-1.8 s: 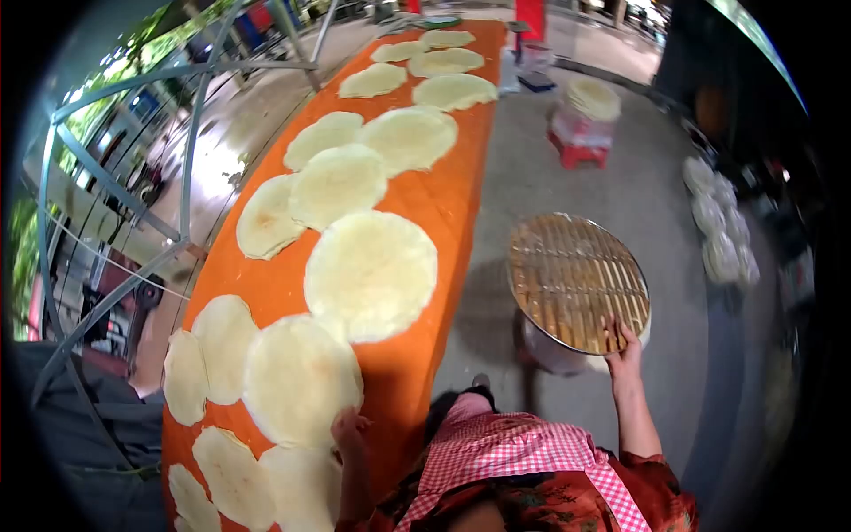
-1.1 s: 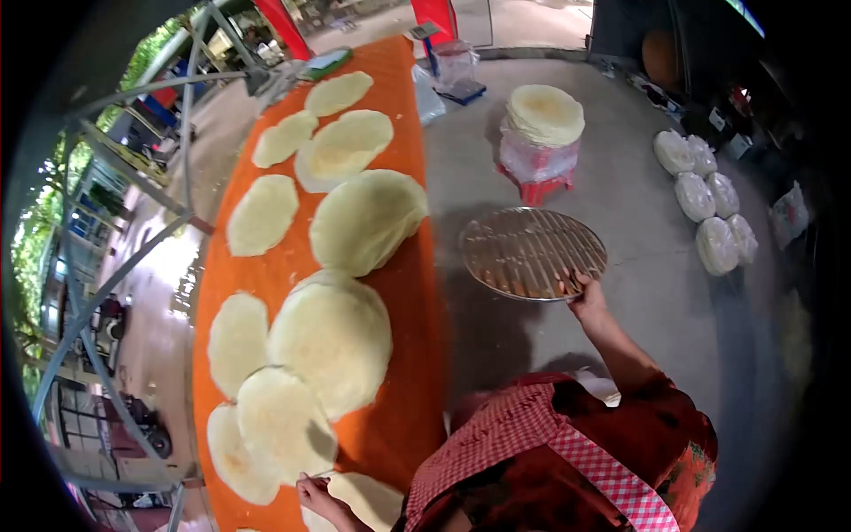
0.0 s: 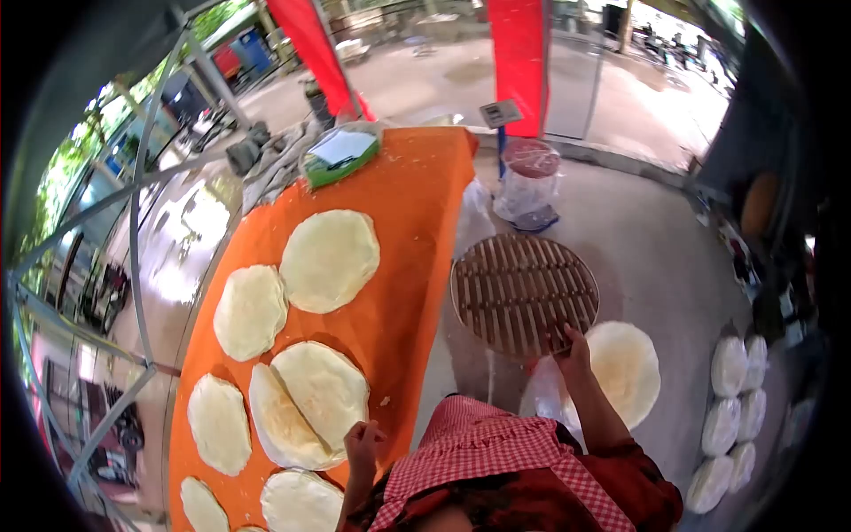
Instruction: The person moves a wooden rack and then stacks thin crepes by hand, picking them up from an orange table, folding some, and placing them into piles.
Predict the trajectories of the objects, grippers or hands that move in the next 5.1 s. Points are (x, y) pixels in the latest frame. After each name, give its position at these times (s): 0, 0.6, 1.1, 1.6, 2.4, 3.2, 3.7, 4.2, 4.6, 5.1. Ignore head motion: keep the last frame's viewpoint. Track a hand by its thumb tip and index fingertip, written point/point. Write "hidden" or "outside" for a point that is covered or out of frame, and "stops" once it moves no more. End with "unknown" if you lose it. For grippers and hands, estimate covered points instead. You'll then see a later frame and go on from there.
round slatted wooden rack: (524, 295) (431, 153) (416, 146) stops
round stack of pale crepes: (330, 261) (330, 261) (330, 261) (331, 259) (308, 285) (336, 311) (325, 298) (325, 299) (329, 300) (334, 301)
thin pale crepe: hidden hidden hidden hidden hidden (315, 289) (344, 197) stops
left hand: (373, 422)/(378, 435) (361, 309)/(365, 312) (391, 296)/(396, 295) (394, 292)/(400, 293) (313, 327)/(315, 304) (363, 328)/(353, 332) (331, 320)/(330, 312) (330, 315)/(331, 314) (338, 317)/(336, 317) (353, 327)/(348, 329)
right hand: (567, 326)/(562, 316) (461, 157)/(458, 155) (425, 171)/(436, 175) (354, 216)/(362, 221) (329, 296)/(317, 296) (320, 264)/(322, 266) (344, 277)/(328, 276) (335, 302)/(333, 308) (334, 306)/(337, 307) (318, 294)/(317, 299)

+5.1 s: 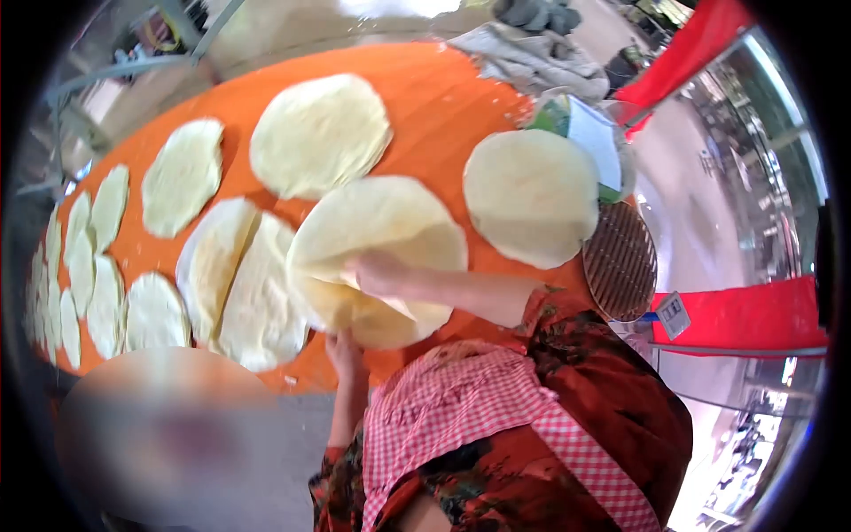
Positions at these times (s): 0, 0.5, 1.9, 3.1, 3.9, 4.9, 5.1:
round stack of pale crepes: (378, 255) (372, 265) (368, 269) (283, 306) (297, 319) (370, 23) (422, 62)
thin pale crepe: (359, 290) (482, 114) (484, 123) stops
thin pale crepe: hidden hidden (365, 284) (468, 144) (551, 254) (567, 256) (567, 256)
left hand: (347, 325)/(343, 314) (331, 323)/(343, 308) (320, 313)/(322, 302) (233, 323)/(248, 316) (257, 377)/(256, 357) (251, 352)/(252, 351) (257, 346)/(258, 344)
right hand: (365, 259)/(359, 257) (451, 168)/(451, 145) (349, 302)/(355, 302) (635, 182)/(624, 176) (589, 314)/(593, 307) (437, 31)/(439, 26) (441, 91)/(445, 99)

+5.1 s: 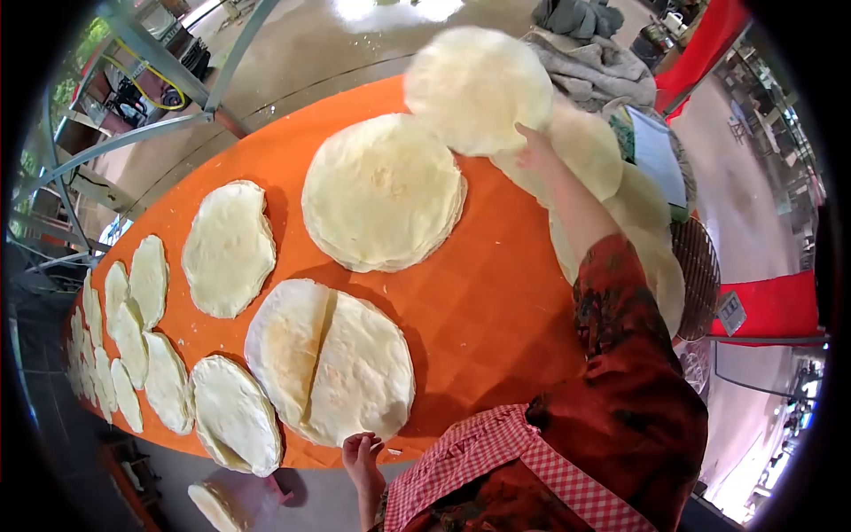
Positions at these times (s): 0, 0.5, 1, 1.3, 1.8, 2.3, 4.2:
round stack of pale crepes: (479, 90) (473, 107) stops
stack of pale crepes: (383, 192) (375, 194) (276, 346) (324, 398) (340, 378) (340, 378) (345, 389)
thin pale crepe: hidden hidden hidden (339, 413) (383, 315) (490, 255) (490, 255)
left hand: (364, 439)/(365, 436) (351, 433)/(352, 430) (266, 443)/(284, 411) (288, 439)/(313, 420) (318, 433)/(317, 418) (298, 437)/(306, 416) (282, 450)/(276, 445)
right hand: (511, 129)/(515, 135) (417, 187)/(423, 177) (290, 426)/(273, 407) (319, 455)/(320, 436) (410, 343)/(416, 340) (348, 421)/(347, 398) (443, 436)/(451, 409)

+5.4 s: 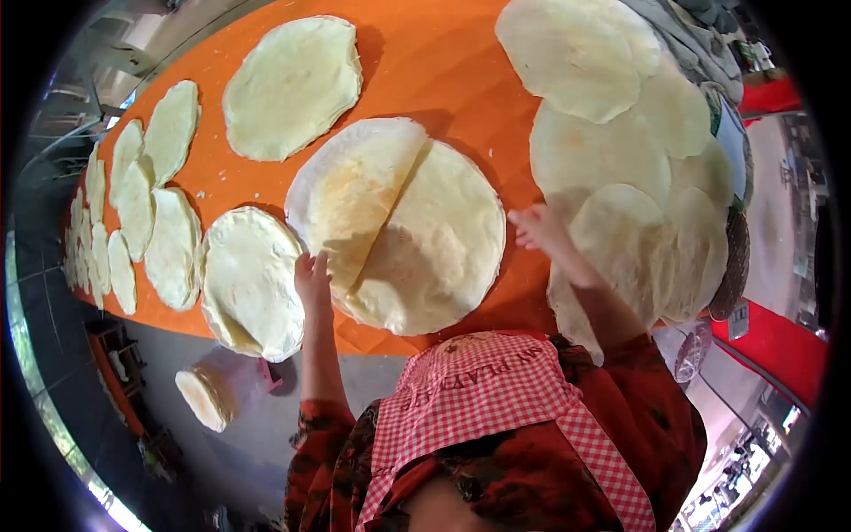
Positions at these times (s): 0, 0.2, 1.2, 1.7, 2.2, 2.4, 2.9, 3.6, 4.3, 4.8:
crepe stack with folded top: (396, 226) (397, 227) (287, 270) (285, 262) (313, 249) (315, 243) (298, 244) (322, 236) (303, 252) (302, 247)
thin pale crepe: hidden hidden hidden (285, 283) (374, 131) (518, 36) (532, 51) stops
thin pale crepe: hidden hidden hidden hidden hidden hidden hidden (299, 254) (518, 190) (518, 190)
left hand: (322, 254)/(312, 252) (326, 231)/(313, 234) (279, 310)/(274, 286) (260, 308)/(268, 288) (280, 302)/(274, 285) (266, 298)/(277, 281) (262, 292)/(268, 274) (284, 293)/(286, 283) (247, 295)/(260, 280) (241, 316)/(256, 295)
right hand: (516, 209)/(524, 220) (493, 238)/(502, 240) (267, 309)/(270, 284) (281, 297)/(288, 285) (419, 91)/(432, 91) (604, 44)/(625, 47) (278, 300)/(284, 278) (302, 253)/(310, 255) (348, 279)/(351, 269) (270, 306)/(277, 296)

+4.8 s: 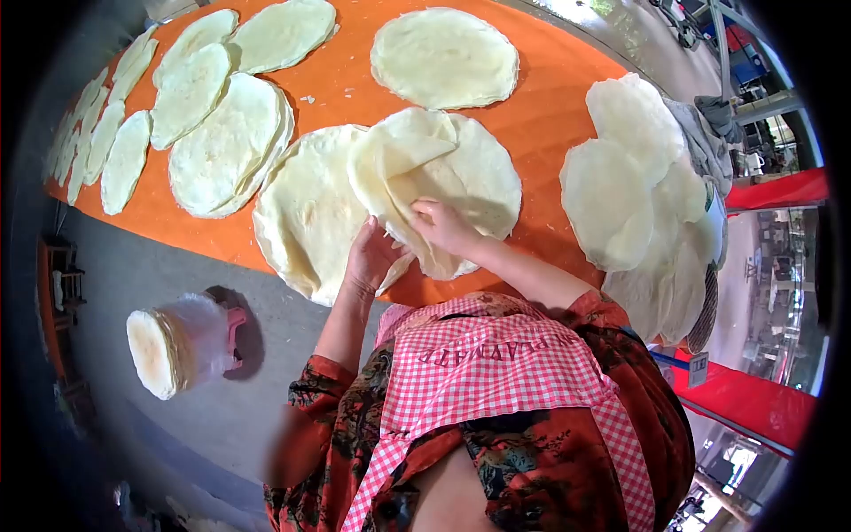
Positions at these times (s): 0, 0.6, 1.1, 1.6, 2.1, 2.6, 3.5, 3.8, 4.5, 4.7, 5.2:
crepe stack with folded top: (436, 186) (437, 188) (420, 200) (409, 205) (414, 203) (424, 189) (572, 121) stops
crepe stack with curled edge: (316, 213) (316, 213) (316, 213) (316, 213) (316, 213) (316, 213) (316, 213) (350, 204) (252, 105) (235, 157) (237, 192)
thin pale crepe: hidden hidden (446, 194) (564, 50) (571, 56) stops
left hand: (373, 218)/(390, 206) (395, 213)/(398, 198) (380, 227)/(375, 216) (356, 237)/(354, 222) (350, 241)/(359, 231) (393, 205)/(390, 193) (282, 266)/(257, 266) (297, 267)/(281, 267) (227, 210)/(259, 207) (191, 199)/(226, 184) (196, 206)/(233, 199)
right hand: (414, 219)/(420, 214) (410, 221)/(412, 212) (471, 174)/(475, 178) (615, 38)/(611, 37) (591, 109)/(593, 109) (412, 218)/(407, 199) (550, 200)/(547, 199) (420, 225)/(427, 225) (217, 109)/(221, 89) (213, 199)/(211, 179) (215, 239)/(222, 215)

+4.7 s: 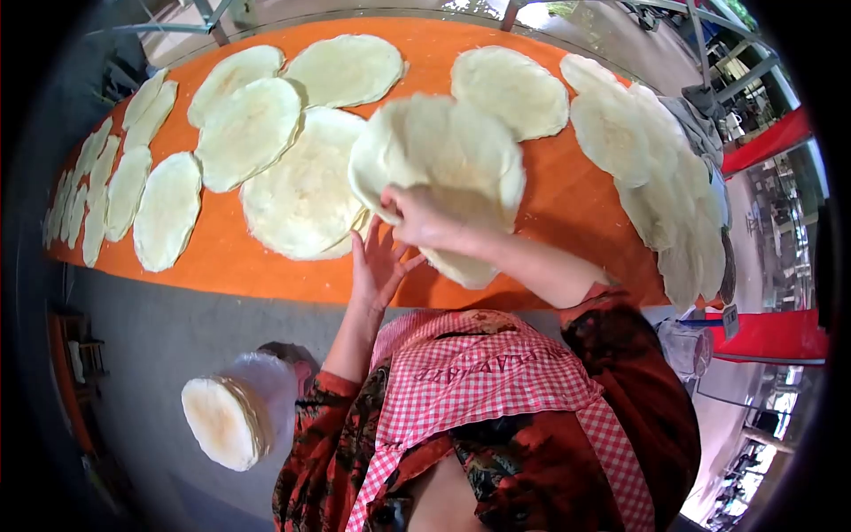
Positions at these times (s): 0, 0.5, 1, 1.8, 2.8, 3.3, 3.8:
crepe stack with curled edge: (439, 180) (408, 220) (417, 217) (416, 215) (438, 221) (424, 227) (425, 225)
thin pale crepe: hidden hidden hidden hidden (419, 221) (620, 238) (651, 243)
left hand: (353, 229)/(388, 213) (344, 240)/(384, 231) (379, 258)/(377, 242) (393, 257)/(380, 240) (375, 256)/(370, 246) (347, 256)/(362, 243) (359, 260)/(375, 246)
right hand: (404, 225)/(394, 204) (381, 272)/(377, 248) (387, 254)/(385, 252) (405, 250)/(406, 244) (410, 226)/(408, 225) (668, 248)/(665, 246) (681, 225)/(693, 214)

